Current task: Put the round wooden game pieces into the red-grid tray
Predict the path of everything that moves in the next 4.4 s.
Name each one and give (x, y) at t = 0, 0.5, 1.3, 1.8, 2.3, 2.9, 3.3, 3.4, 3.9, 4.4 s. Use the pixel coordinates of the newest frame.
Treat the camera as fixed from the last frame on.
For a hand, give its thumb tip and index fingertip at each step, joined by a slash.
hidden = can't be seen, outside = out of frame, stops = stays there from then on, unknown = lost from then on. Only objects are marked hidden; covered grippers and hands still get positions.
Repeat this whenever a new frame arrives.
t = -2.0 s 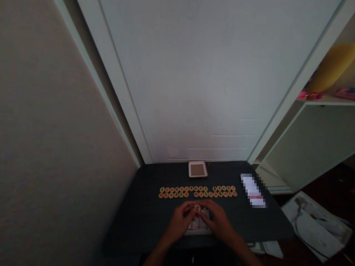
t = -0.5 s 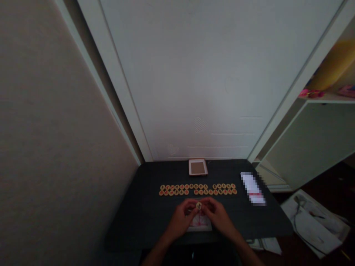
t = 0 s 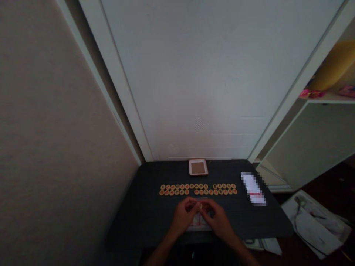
round wooden game piece: (200, 206) (200, 203) (199, 201) (195, 203) (193, 203) (192, 204) (193, 203) (192, 204) hidden hidden
left hand: (200, 204)/(200, 205) (201, 209)/(201, 202) (185, 220)/(187, 206) stops
right hand: (200, 210)/(199, 205) (201, 209)/(200, 202) (198, 205)/(198, 201) (196, 202)/(194, 201) (195, 203)/(193, 203) (197, 203)/(194, 205) (198, 207)/(195, 207) (198, 208)/(194, 207) (193, 208)/(191, 206) (194, 207)/(192, 205)

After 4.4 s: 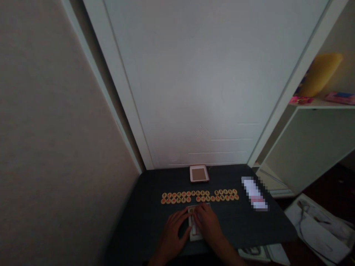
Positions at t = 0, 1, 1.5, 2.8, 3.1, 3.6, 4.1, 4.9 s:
round wooden game piece: (221, 192) (221, 192) (221, 192) (221, 192) (220, 189) (220, 184) (205, 210) (202, 221)
left hand: (189, 228)/(192, 214) (188, 226)/(190, 213) (188, 226)/(190, 213) (188, 227)/(189, 213) (188, 227)/(189, 212) (188, 226)/(189, 213) (195, 216)/(195, 215) (202, 220)/(203, 217)
right hand: (197, 214)/(194, 213) (222, 190)/(219, 189) (208, 203)/(204, 202) (222, 190)/(220, 187) (220, 188)/(218, 188) (220, 185)/(217, 183) (205, 215)/(201, 208) (203, 223)/(198, 215)

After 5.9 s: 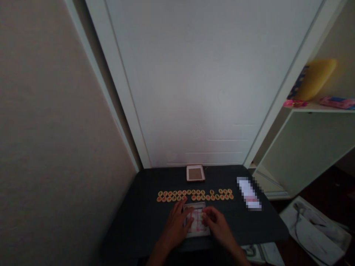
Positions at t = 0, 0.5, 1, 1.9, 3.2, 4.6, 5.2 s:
left hand: (191, 219)/(194, 209) (191, 212)/(194, 205) (193, 212)/(193, 207) (200, 217)/(199, 213) (201, 214)/(201, 209) (200, 217)/(200, 215) (197, 217)/(198, 213)

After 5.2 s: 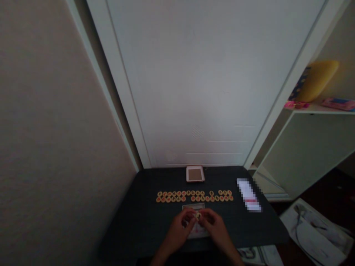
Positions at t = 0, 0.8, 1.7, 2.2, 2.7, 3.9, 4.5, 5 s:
round wooden game piece: (198, 216) (204, 211) (197, 215) (196, 215) (197, 213) (194, 214) (188, 216) (187, 218)
left hand: (196, 219)/(197, 215) (185, 222)/(186, 218) (185, 223)/(187, 222) (185, 222)/(187, 221) (185, 217)/(187, 216) (188, 218)/(188, 214) (182, 223)/(183, 219) (182, 223)/(184, 220)
right hand: (200, 218)/(198, 215) (202, 215)/(203, 210) (194, 213)/(195, 213) (194, 216)/(195, 213) (195, 218)/(195, 210) (194, 216)/(193, 213) (188, 216)/(187, 215) (188, 216)/(187, 217)

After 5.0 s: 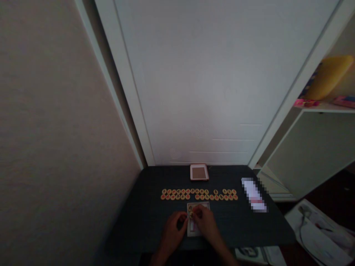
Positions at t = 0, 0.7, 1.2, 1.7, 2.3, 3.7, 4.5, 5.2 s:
left hand: (187, 219)/(188, 216) (187, 219)/(189, 217) (188, 215)/(187, 209) (189, 210)/(188, 203) (188, 210)/(187, 204) (188, 215)/(188, 210) stops
right hand: (192, 213)/(192, 213) (192, 213)/(191, 215) (208, 211)/(204, 208) (211, 216)/(210, 212) (211, 215)/(209, 214) (216, 190)/(215, 189) stops

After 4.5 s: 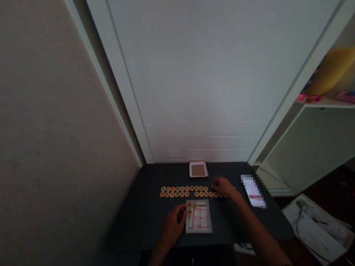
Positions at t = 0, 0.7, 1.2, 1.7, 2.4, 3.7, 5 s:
round wooden game piece: (214, 186) (214, 187) (215, 184) (207, 198) hidden hidden hidden
left hand: (186, 212)/(187, 208) (187, 213)/(188, 209) (187, 213)/(188, 209) (186, 211)/(186, 205) (194, 209)/(197, 202) (188, 212)/(188, 204) (187, 209)/(186, 201)
right hand: (214, 187)/(213, 187) (214, 186)/(213, 187) (215, 185)/(214, 185) (208, 198)/(204, 194) (207, 207)/(203, 205) (198, 206)/(195, 206) (210, 211)/(206, 208)

